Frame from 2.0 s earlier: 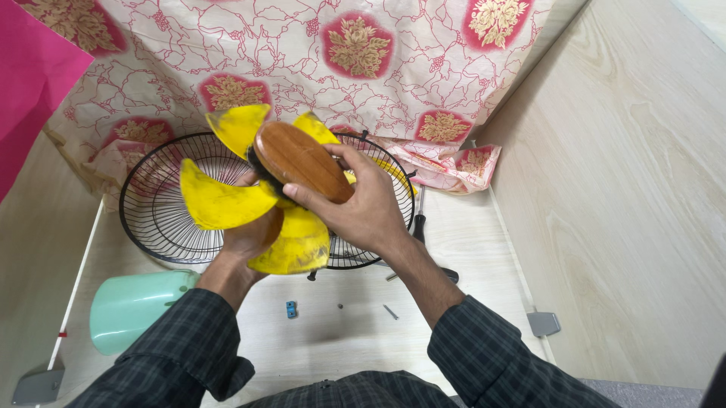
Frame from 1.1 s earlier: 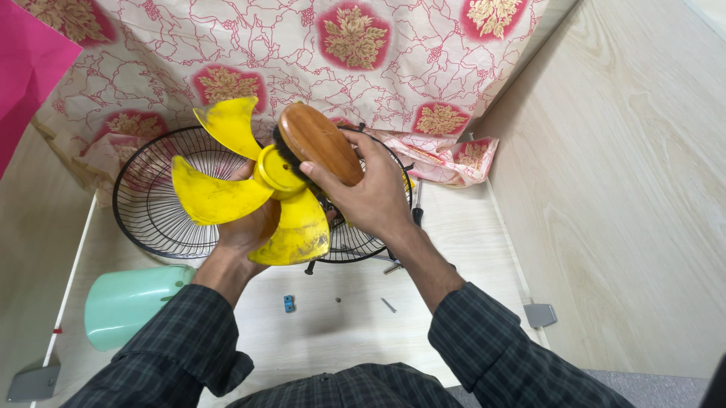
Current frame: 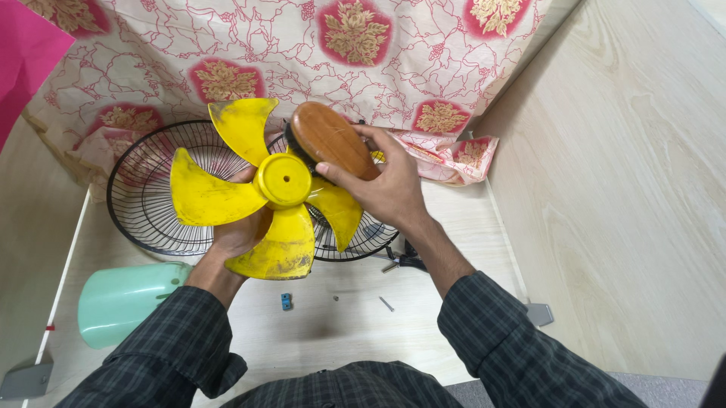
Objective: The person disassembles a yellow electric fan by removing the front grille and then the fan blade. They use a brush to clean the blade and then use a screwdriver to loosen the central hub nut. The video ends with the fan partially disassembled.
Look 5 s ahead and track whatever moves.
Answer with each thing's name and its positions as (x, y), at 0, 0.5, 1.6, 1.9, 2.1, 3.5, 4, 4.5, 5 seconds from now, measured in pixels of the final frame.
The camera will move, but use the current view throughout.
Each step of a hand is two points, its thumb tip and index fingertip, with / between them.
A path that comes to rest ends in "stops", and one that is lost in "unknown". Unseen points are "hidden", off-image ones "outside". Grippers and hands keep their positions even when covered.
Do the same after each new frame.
yellow fan blade: (284, 180) (281, 177) (283, 182) (275, 173) (278, 175) (277, 177) (259, 167) (264, 161) (268, 163)
wooden brush: (338, 146) (349, 146) (355, 139) (381, 133) (364, 147) (353, 147) (387, 141) (338, 167) (393, 154)
left hand: (258, 170)/(277, 157) (254, 173)/(275, 162) (251, 173)/(277, 161) (246, 165)/(274, 153) (245, 166)/(270, 153) (245, 167)/(269, 153) (227, 162)/(258, 149) (221, 167)/(264, 152) (243, 165)/(275, 154)
right hand: (322, 173)/(350, 132) (330, 175)/(360, 127) (336, 174)/(358, 117) (346, 164)/(377, 114) (335, 183)/(358, 124) (327, 179)/(351, 125) (357, 156)/(391, 118) (317, 190)/(347, 140) (367, 160)/(407, 134)

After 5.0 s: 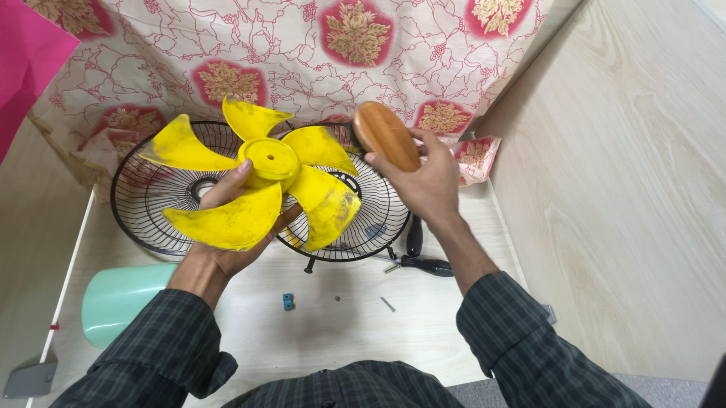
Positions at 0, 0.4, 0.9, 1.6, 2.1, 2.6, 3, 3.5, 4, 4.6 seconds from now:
yellow fan blade: (270, 162) (264, 159) (262, 155) (269, 158) (267, 158) (266, 159) (272, 156) (333, 149) (475, 117) (475, 161)
wooden brush: (390, 143) (444, 187) (464, 230) (474, 232) stops
left hand: (244, 164)/(276, 154) (239, 162)/(268, 157) (236, 159)/(265, 152) (244, 164)/(273, 159) (244, 164)/(274, 159) (241, 165)/(270, 160) (245, 163)/(274, 160) (307, 160)/(336, 165) (303, 188)/(303, 171) (278, 180)/(288, 177)
right hand: (368, 160)/(408, 134) (424, 174)/(449, 180) (443, 228)/(478, 227) (423, 200)/(413, 179) (480, 167)/(515, 159) (428, 225)/(430, 227) (480, 171)/(520, 163) (375, 171)/(360, 162) (505, 152)/(494, 135) (502, 194)/(494, 183)

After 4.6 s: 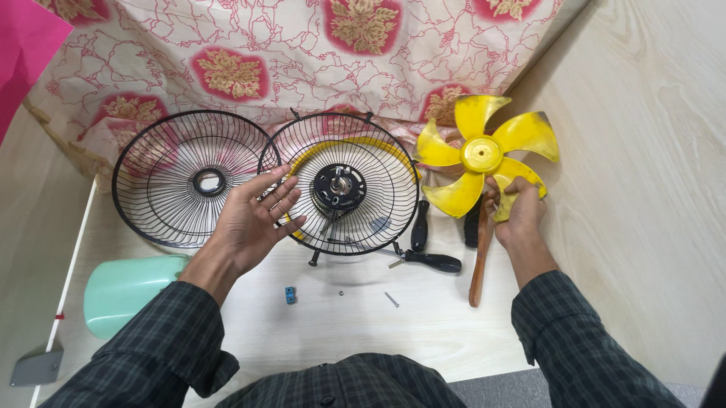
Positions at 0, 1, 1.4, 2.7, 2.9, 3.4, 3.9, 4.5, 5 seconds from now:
yellow fan blade: (482, 154) (466, 163) stops
black-handled screwdriver: (421, 215) (421, 215) (421, 215) (461, 136) (437, 138) (381, 158) (377, 160) (372, 163) (369, 165)
left hand: (278, 173)/(289, 170) (263, 188)/(262, 186) (286, 211)/(281, 215) (293, 208)/(231, 188) (290, 203)/(241, 176) (324, 213)/(322, 196) (325, 212)/(326, 202) (333, 209)/(334, 201) (332, 210)/(330, 205)
right hand: (509, 187)/(501, 176) (471, 195)/(499, 193) (422, 212)/(435, 207) (460, 113)/(461, 129) (438, 117)/(434, 134) (368, 152)/(377, 166) (361, 156)/(373, 167) (352, 158)/(369, 167) (348, 164)/(367, 170)

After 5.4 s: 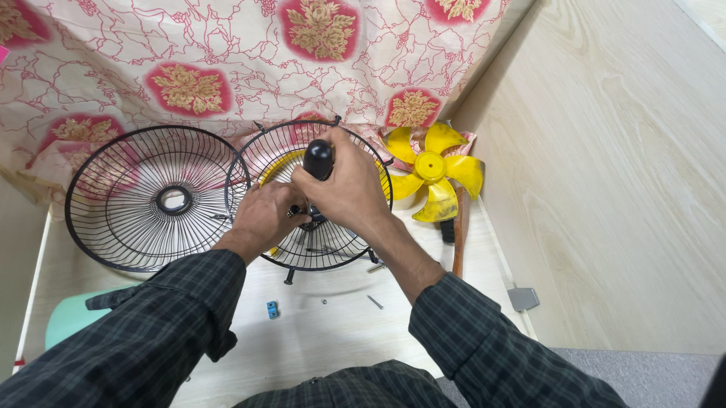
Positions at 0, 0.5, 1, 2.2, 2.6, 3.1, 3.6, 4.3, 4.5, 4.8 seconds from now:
black-handled screwdriver: (319, 167) (321, 160) (315, 166) (336, 167) (338, 164) (342, 162) (325, 163) (317, 169) (312, 169) (319, 164)
left hand: (306, 223)/(301, 213) (310, 227)/(304, 217) (312, 224)/(310, 205) (310, 227)/(315, 206) (314, 224)/(317, 199) (312, 227)/(308, 213) (310, 226)/(301, 213) (317, 225)/(310, 202) (316, 224)/(306, 203) (312, 225)/(311, 197)
right hand: (299, 170)/(320, 151) (306, 168)/(324, 141) (298, 174)/(313, 147) (313, 175)/(334, 149) (322, 180)/(345, 122) (317, 170)/(341, 131) (315, 177)/(315, 123) (288, 164)/(310, 156) (288, 168)/(307, 152) (296, 161)/(314, 151)

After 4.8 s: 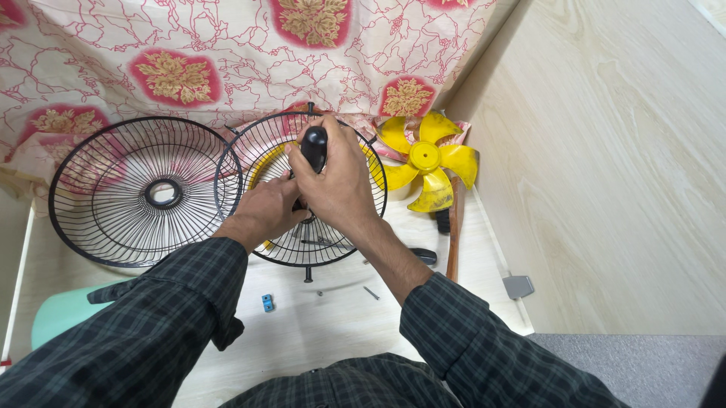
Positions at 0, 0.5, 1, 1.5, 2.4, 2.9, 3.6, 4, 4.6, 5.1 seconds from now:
right hand: (289, 150)/(308, 140) (292, 150)/(309, 137) (294, 147)/(317, 132) (297, 145)/(320, 131) (296, 148)/(319, 131) (282, 164)/(300, 131) (274, 160)/(296, 134) (286, 157)/(289, 118) (290, 155)/(287, 107) (296, 156)/(286, 110)

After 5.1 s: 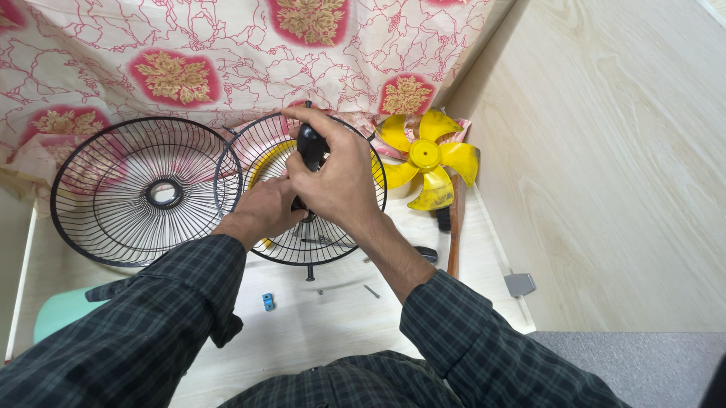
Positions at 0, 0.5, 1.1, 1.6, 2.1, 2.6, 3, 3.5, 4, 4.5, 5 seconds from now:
right hand: (296, 155)/(285, 108) (293, 160)/(282, 113) (294, 157)/(283, 110) (293, 158)/(284, 110) (290, 158)/(283, 111) (267, 147)/(277, 114) (273, 150)/(278, 117) (272, 142)/(277, 109) (291, 140)/(286, 109) (295, 131)/(294, 106) (285, 152)/(290, 152)

